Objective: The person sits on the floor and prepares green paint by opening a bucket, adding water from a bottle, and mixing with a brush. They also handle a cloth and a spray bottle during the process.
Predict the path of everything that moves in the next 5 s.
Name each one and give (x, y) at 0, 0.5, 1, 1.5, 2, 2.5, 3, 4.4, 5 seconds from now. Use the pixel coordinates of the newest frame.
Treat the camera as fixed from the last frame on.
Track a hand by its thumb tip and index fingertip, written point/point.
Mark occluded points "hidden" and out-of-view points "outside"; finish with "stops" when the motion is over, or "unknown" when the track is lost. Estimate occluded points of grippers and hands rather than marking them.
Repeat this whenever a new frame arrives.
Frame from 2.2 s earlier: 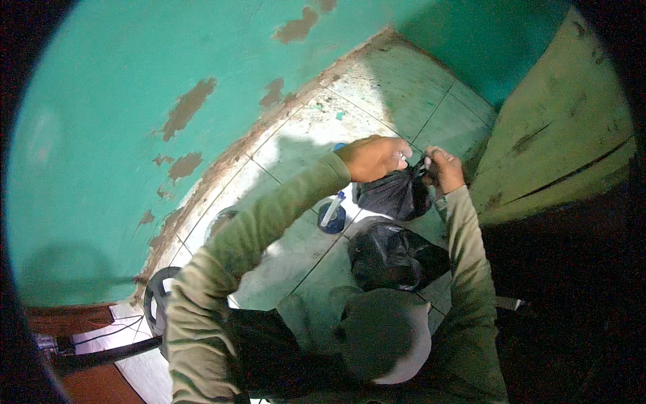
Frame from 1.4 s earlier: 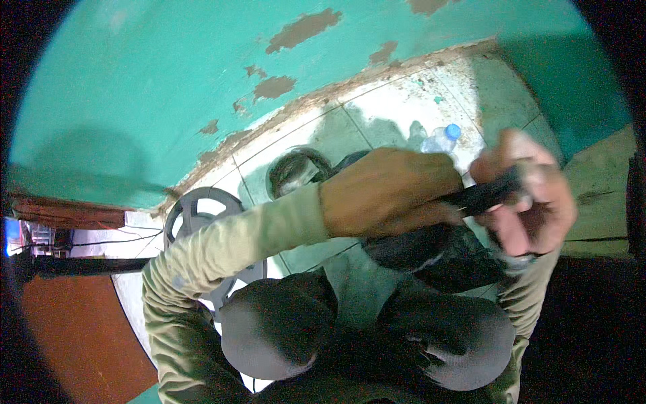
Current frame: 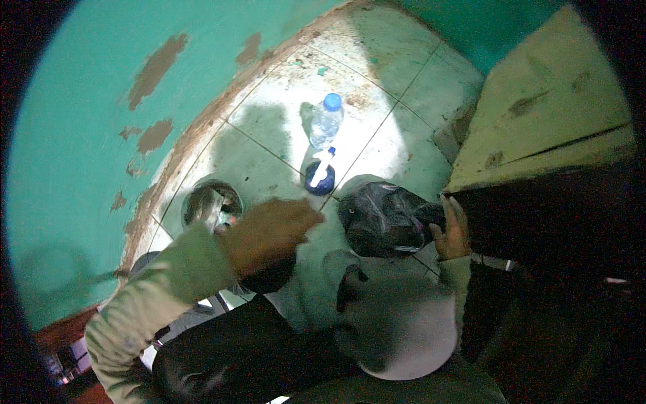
larger black plastic bag: (386, 219) (408, 220) (399, 214) (377, 216) (376, 219) (374, 216) (379, 214) (366, 214) (368, 214)
left hand: (302, 238)/(314, 223) (396, 232)/(386, 225) (388, 218)/(384, 210) (391, 212)/(396, 200) (388, 190)/(387, 185) (392, 201)/(384, 214) (373, 178)/(370, 179) (392, 205)/(391, 195) (388, 217)/(387, 211)
right hand: (433, 222)/(446, 198) (457, 217)/(457, 211) (443, 216)/(440, 216) (407, 183)/(408, 179) (388, 214)/(396, 190) (402, 213)/(406, 203) (396, 233)/(405, 231) (386, 210)/(405, 179) (404, 203)/(406, 185)

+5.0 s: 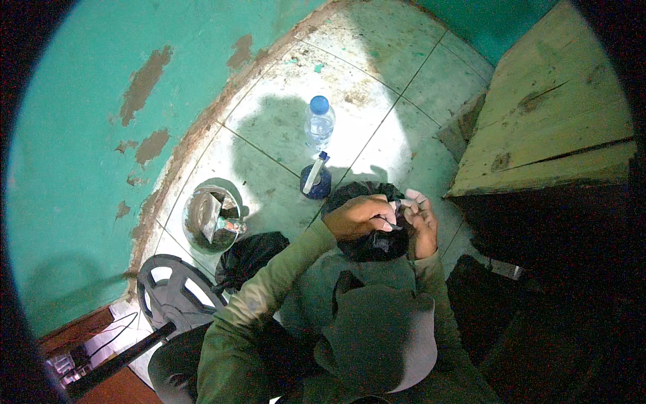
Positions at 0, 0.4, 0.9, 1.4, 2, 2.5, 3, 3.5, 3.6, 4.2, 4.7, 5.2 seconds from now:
small black plastic bag: (249, 258) (249, 258) (249, 258) (249, 258) (249, 260) (251, 263) (254, 273) (245, 289) (239, 301) (132, 372) outside hidden
larger black plastic bag: (369, 222) (368, 223) (366, 225) (361, 222) (364, 218) (362, 216) (371, 240) (378, 250) (369, 254) (176, 344) hidden hidden
left hand: (390, 227)/(390, 219) (390, 213)/(393, 197) (391, 214)/(387, 207) (274, 230)/(274, 219) (241, 290)/(232, 280) (266, 279)/(264, 287) (253, 303)/(260, 313) (240, 335)/(256, 339) (234, 351)/(250, 353) outside unknown
right hand: (408, 211)/(411, 192) (394, 215)/(402, 189) (396, 219)/(400, 213) (402, 213)/(400, 223) (399, 220)/(399, 225) (386, 231)/(389, 241) (406, 264)/(411, 260) (426, 266)/(429, 276) (429, 267)/(437, 282) outside unknown

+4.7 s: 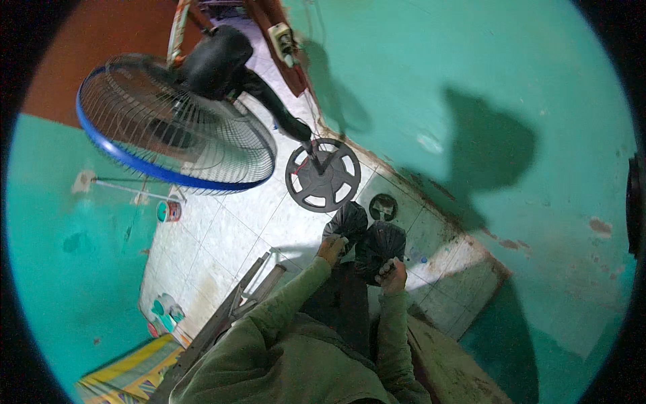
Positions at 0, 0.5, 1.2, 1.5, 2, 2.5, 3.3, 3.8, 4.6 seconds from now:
small black plastic bag: (346, 223) (310, 227) (258, 233) (239, 239) (210, 247) (196, 257) (179, 301) (189, 327) (218, 335)
larger black plastic bag: (381, 249) (351, 233) (282, 223) (260, 222) (218, 219) (192, 228) (168, 276) (170, 311) (200, 327)
left hand: (342, 240)/(342, 247) (313, 238)/(315, 239) (257, 240)/(263, 240) (237, 245)/(243, 245) (204, 249)/(211, 248) (192, 259)/(197, 256) (171, 299)/(175, 297) (182, 326)/(186, 323) (213, 333)/(217, 331)
right hand: (397, 258)/(392, 265) (364, 233)/(361, 242) (289, 214)/(291, 220) (261, 207)/(263, 214) (210, 203)/(215, 209) (181, 218)/(187, 220) (155, 272)/(160, 270) (158, 309)/(162, 309) (190, 321)/(191, 321)

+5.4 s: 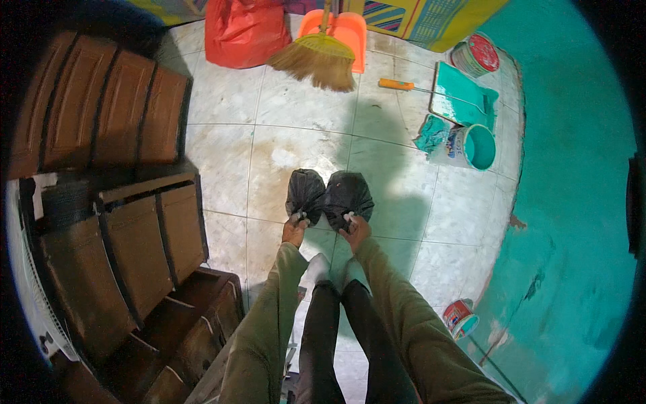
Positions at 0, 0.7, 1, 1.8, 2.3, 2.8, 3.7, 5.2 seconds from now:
left hand: (306, 221)/(306, 215) (304, 296)/(303, 290) (298, 346)/(296, 346) (339, 392)/(337, 390) outside outside outside/(260, 402) (253, 375)/(255, 369)
right hand: (351, 215)/(350, 214) (387, 306)/(387, 297) (373, 343)/(372, 332) (375, 376)/(373, 375) (315, 402)/(316, 400) (306, 377)/(307, 373) (258, 384)/(260, 380) (207, 366)/(202, 363)

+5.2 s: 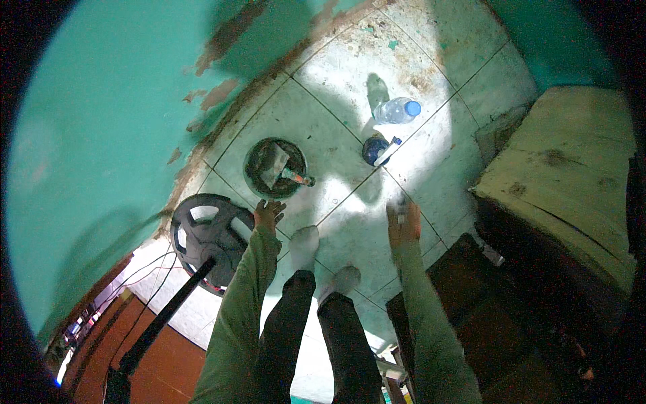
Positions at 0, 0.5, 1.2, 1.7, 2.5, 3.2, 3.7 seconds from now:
blue spray bottle: (378, 151) (372, 157) (334, 211) (280, 234) (270, 202) (299, 198) (303, 193)
metal bowl with a scraper in it: (276, 168) (276, 168) (276, 168) (276, 168) (293, 191) (310, 207) (315, 200)
left hand: (262, 200)/(268, 197) (324, 214)/(321, 199) (339, 235)/(335, 215) (287, 239)/(275, 235) (279, 234)/(268, 214) (284, 243)/(260, 206) (289, 227)/(281, 208)
right hand: (389, 208)/(402, 194) (377, 158)/(388, 156) (347, 203)/(355, 192) (318, 163)/(325, 158) (330, 194)/(331, 188) (351, 216)/(347, 204) (360, 215)/(361, 200)

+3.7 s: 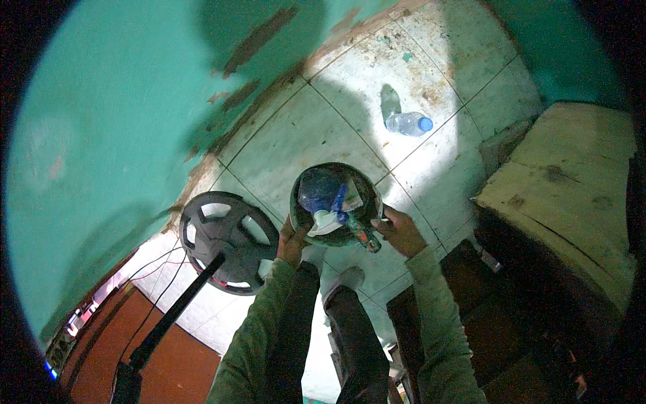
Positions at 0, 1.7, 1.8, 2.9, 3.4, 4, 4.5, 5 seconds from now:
blue spray bottle: (323, 196) (328, 393) (326, 398) (268, 389) outside outside outside outside
metal bowl with a scraper in it: (335, 204) (356, 397) (354, 403) (286, 399) outside outside outside outside
clear water bottle with blue cap: (409, 124) (428, 351) (427, 352) (340, 403) outside outside outside outside
left hand: (307, 227)/(299, 208) outside/(313, 383) outside/(311, 388) (254, 395)/(256, 385) outside/(247, 403) outside outside outside
right hand: (376, 220)/(376, 206) (424, 374)/(443, 368) (422, 375)/(441, 370) outside outside outside outside outside

